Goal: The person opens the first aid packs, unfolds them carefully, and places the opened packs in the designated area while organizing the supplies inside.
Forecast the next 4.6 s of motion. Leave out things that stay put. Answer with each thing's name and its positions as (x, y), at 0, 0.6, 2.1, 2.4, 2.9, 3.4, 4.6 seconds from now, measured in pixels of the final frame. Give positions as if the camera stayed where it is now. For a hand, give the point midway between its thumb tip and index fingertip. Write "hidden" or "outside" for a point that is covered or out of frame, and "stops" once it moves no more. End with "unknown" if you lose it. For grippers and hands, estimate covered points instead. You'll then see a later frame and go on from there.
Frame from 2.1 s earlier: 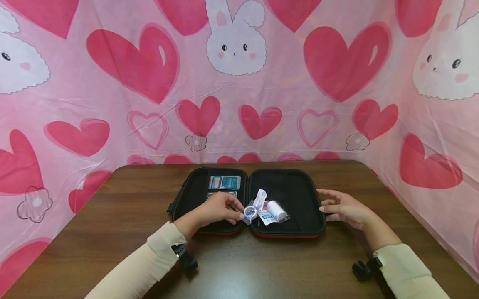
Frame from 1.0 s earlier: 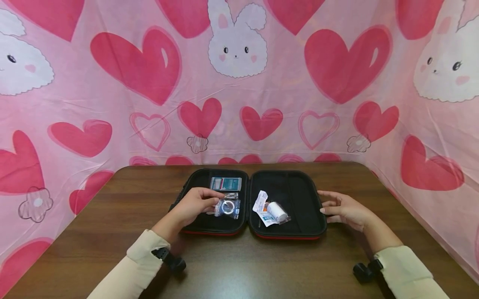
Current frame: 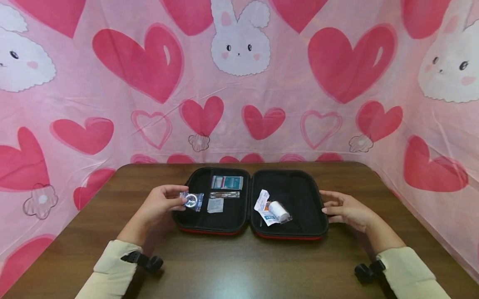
tape roll in clear bag: (191, 200) (186, 209) (210, 219) stops
left hand: (186, 196) (183, 204) (203, 214) (204, 213) (202, 211) (193, 204) (178, 191)
right hand: (324, 202) (324, 201) (324, 202) (324, 202) (324, 201) (323, 200) (310, 183)

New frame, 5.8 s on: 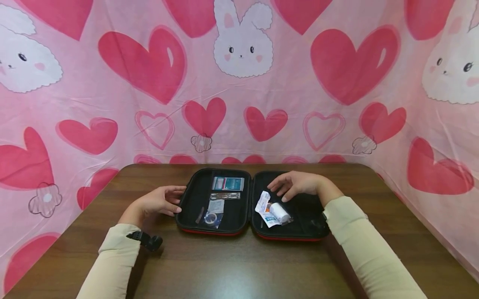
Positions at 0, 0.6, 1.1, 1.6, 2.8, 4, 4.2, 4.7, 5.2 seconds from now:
wrapped white gauze roll: (279, 213) (280, 213) (283, 212) (286, 200) (307, 182) (303, 184) (302, 182) (296, 182) (290, 183)
right hand: (276, 196) (278, 212) (282, 208) (287, 199) (313, 180) (309, 182) (308, 180) (301, 182) (296, 183)

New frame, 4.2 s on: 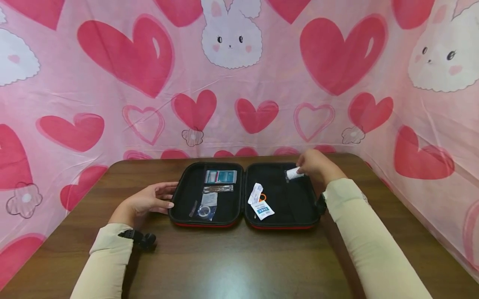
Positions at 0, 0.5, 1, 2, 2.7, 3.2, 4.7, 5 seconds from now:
wrapped white gauze roll: (294, 174) (287, 173) (282, 174) (279, 173) (272, 172) (266, 173) stops
right hand: (299, 172) (293, 174) (288, 175) (288, 172) (285, 172) (283, 172) (265, 180) (260, 185)

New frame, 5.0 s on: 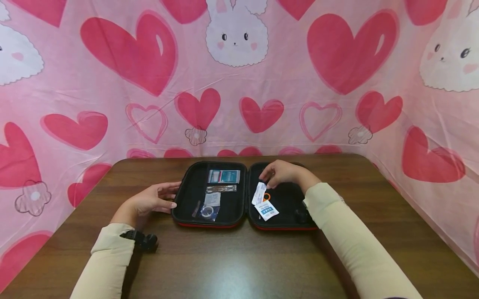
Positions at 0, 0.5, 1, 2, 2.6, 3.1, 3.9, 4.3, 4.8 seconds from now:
long white adhesive bandage packet: (259, 194) (259, 195) (263, 189) (280, 178) (298, 180) (304, 182) (295, 185) (288, 185) (283, 185)
right hand: (264, 185) (263, 187) (270, 180) (292, 172) (312, 175) (318, 177) (307, 183) (299, 183) (294, 183)

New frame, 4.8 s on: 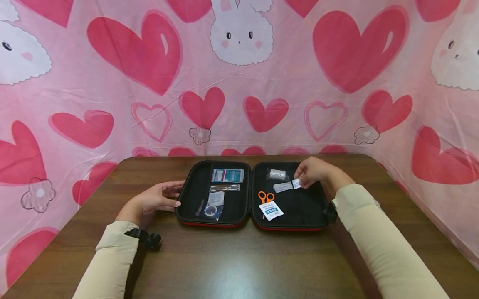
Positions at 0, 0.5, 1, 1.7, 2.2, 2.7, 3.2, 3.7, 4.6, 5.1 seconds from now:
long white adhesive bandage packet: (287, 185) (278, 187) stops
white and blue wipe packet: (271, 210) (271, 210) (271, 210) (271, 210) (271, 210) (271, 210) (272, 212) (276, 212) (284, 203) (289, 197)
right hand: (299, 183) (294, 185) (296, 182) (287, 184) (275, 194) (268, 204) (270, 211) (275, 207) (281, 197) (289, 192)

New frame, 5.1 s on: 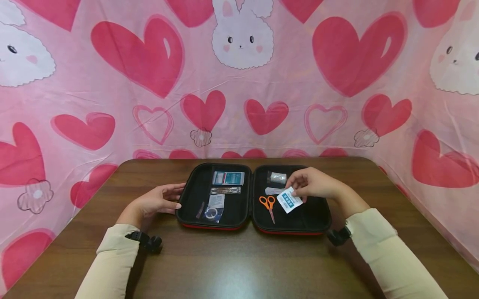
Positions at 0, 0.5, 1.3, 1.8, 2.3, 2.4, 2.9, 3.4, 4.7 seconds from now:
white and blue wipe packet: (290, 199) (300, 197) (309, 199) (304, 199) (295, 201) (293, 201) (287, 201) (283, 202) (283, 202)
right hand: (290, 194) (303, 192) (312, 194) (307, 195) (299, 198) (298, 198) (294, 197) (292, 194) (292, 192)

